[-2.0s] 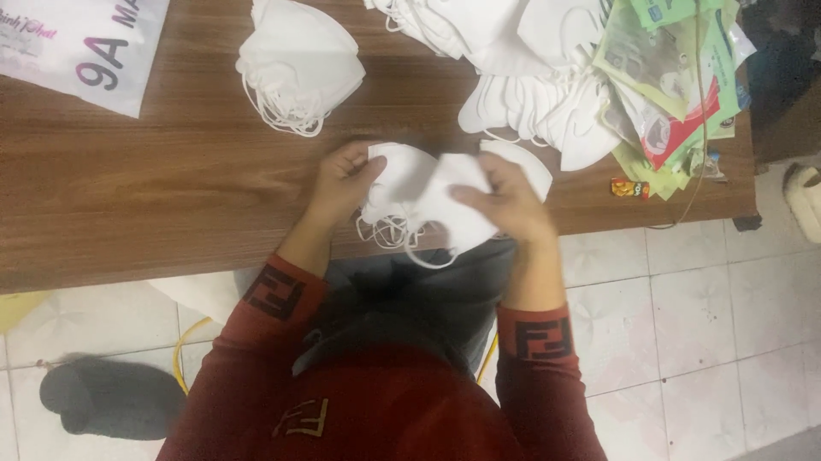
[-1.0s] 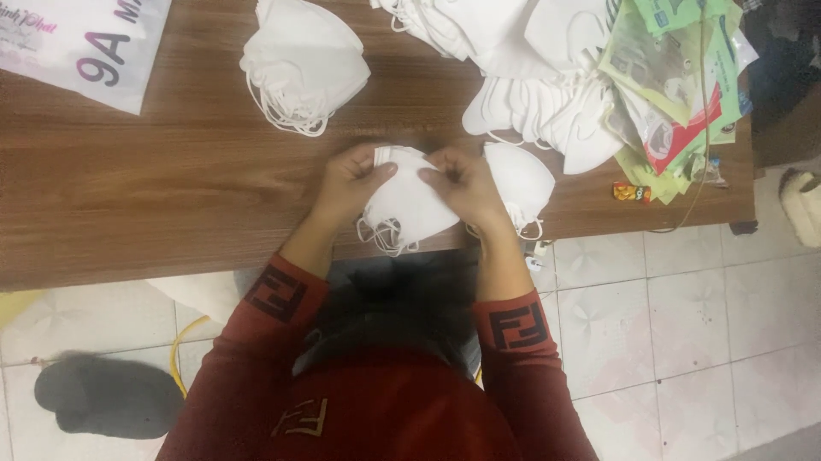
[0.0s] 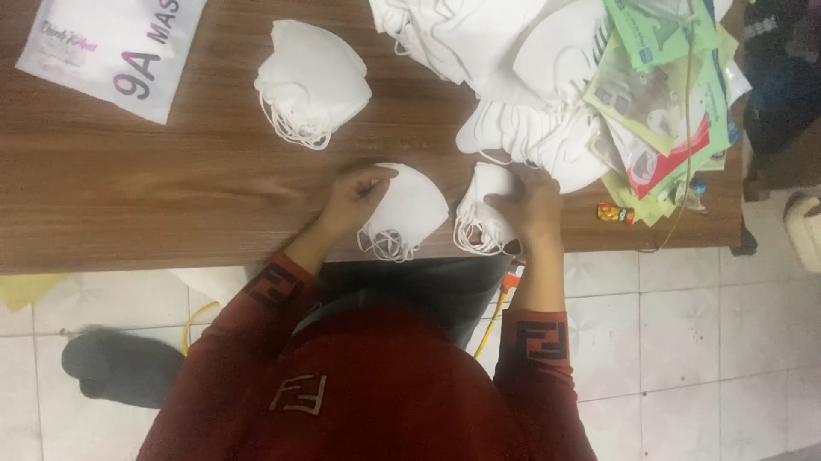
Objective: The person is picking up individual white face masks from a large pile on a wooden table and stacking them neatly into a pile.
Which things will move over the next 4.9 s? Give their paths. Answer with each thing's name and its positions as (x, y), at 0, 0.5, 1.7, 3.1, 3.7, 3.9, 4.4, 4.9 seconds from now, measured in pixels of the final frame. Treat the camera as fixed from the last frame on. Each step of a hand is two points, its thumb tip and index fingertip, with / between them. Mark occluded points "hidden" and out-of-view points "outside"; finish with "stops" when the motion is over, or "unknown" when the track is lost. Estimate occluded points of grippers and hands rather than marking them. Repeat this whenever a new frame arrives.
white folded face mask: (491, 202) (489, 205) (400, 209) hidden hidden hidden hidden hidden
right hand: (491, 198)/(509, 168) (491, 195)/(512, 174) (421, 184)/(423, 179) (400, 200)/(414, 183) (495, 200)/(518, 167) (494, 201)/(520, 174) (494, 202)/(520, 178) (511, 200)/(524, 191)

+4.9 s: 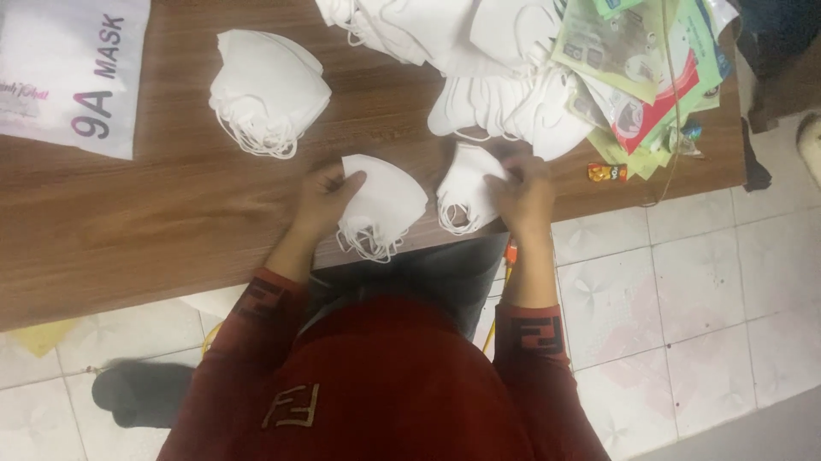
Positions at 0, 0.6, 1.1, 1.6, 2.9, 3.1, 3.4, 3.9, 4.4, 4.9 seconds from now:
white folded face mask: (472, 184) (464, 184) (476, 178) (380, 199) hidden hidden hidden hidden hidden hidden
white folded face mask: hidden hidden hidden (484, 186) (469, 183) (470, 183) (473, 178) (388, 197) (405, 197) hidden
left hand: (363, 173)/(363, 172) (358, 170)/(366, 176) (359, 170)/(364, 175) (348, 166)/(361, 184) (354, 172)/(355, 163) (356, 173)/(342, 140) (360, 177)/(364, 167) (343, 169)/(359, 172) (351, 170)/(361, 170) (351, 175)/(339, 149)
right hand: (492, 176)/(504, 165) (476, 175)/(488, 147) (487, 166)/(502, 152) (396, 176)/(402, 165) (472, 168)/(498, 148) (482, 181)/(502, 161) (480, 178)/(495, 167) (396, 179)/(400, 169) (417, 177)/(424, 163) (412, 212)/(394, 181)

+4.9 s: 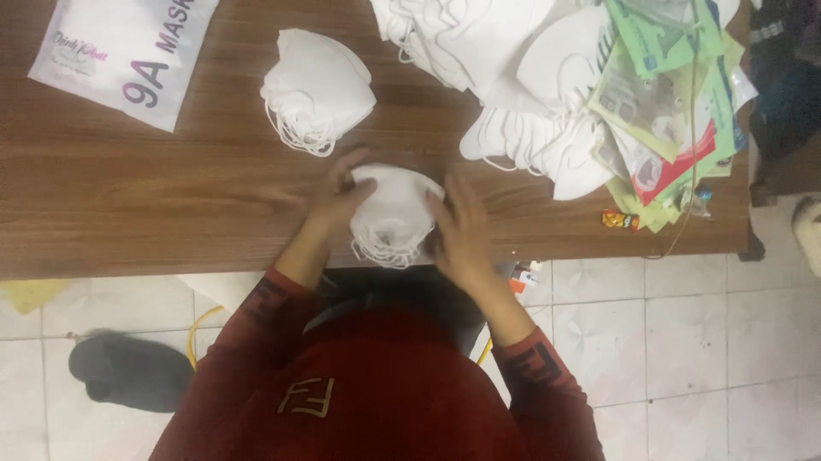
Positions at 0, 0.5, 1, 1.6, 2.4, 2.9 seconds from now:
stack of white face masks: (394, 213) (408, 218) (406, 208) (391, 228) (382, 202) (376, 201)
left hand: (382, 180)/(373, 154) (383, 276)/(385, 188) (403, 225)/(393, 176) (381, 236)/(386, 170) (360, 188)/(374, 177) (357, 185)/(374, 177)
right hand: (435, 225)/(426, 192) (408, 224)/(413, 197) (405, 223)/(421, 186) (405, 246)/(407, 216) (422, 209)/(435, 170) (408, 206)/(407, 188)

